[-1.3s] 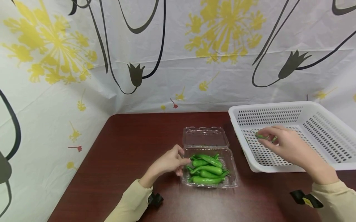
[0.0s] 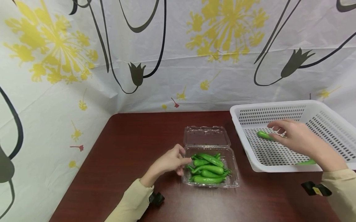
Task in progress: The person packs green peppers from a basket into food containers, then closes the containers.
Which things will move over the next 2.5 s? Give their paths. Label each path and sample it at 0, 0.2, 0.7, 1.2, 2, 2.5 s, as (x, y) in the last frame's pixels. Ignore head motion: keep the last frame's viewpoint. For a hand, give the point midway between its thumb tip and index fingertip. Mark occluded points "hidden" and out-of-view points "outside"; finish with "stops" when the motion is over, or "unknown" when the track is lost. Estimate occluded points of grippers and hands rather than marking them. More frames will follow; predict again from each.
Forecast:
right hand: (272, 132) (273, 131) (274, 131) (277, 132) (281, 134) (281, 136)

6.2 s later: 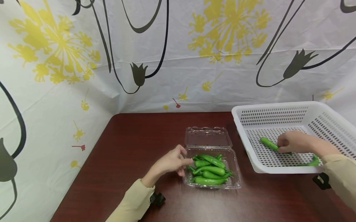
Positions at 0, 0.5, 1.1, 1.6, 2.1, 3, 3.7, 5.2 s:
light green pepper: (271, 145) (271, 142) (271, 140) (271, 136) (272, 133) (270, 132) (267, 132) (259, 134)
right hand: (282, 151) (279, 148) (280, 147) (280, 143) (281, 141) (281, 139) (279, 138) (272, 142)

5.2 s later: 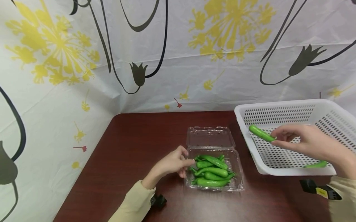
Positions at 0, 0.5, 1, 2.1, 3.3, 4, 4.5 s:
light green pepper: (263, 134) (257, 138) (252, 141) (242, 149) (232, 153) (226, 158) (222, 161)
right hand: (277, 143) (271, 145) (266, 149) (255, 155) (243, 159) (237, 163) (233, 166)

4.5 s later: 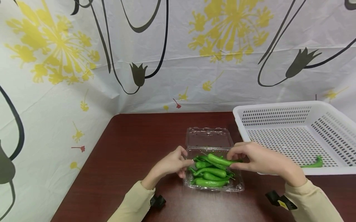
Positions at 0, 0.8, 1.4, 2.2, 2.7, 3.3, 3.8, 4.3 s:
light green pepper: (221, 161) (216, 165) (213, 170) (211, 170) (214, 169) (215, 179) stops
right hand: (232, 166) (227, 169) (224, 173) (223, 175) (225, 175) (228, 184) (229, 185) (226, 183)

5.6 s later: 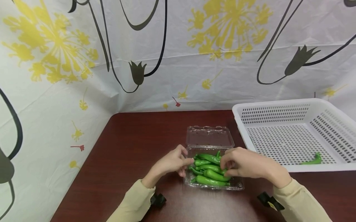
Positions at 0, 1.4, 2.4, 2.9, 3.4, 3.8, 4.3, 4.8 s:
right hand: (227, 175) (241, 149) (253, 140) stops

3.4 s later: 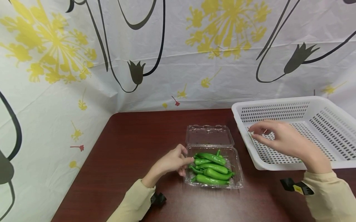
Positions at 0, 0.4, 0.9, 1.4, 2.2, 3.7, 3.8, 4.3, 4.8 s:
right hand: (255, 135) (254, 136) (254, 136) (253, 137) (253, 139) (260, 152) (262, 154) (268, 156) (265, 152)

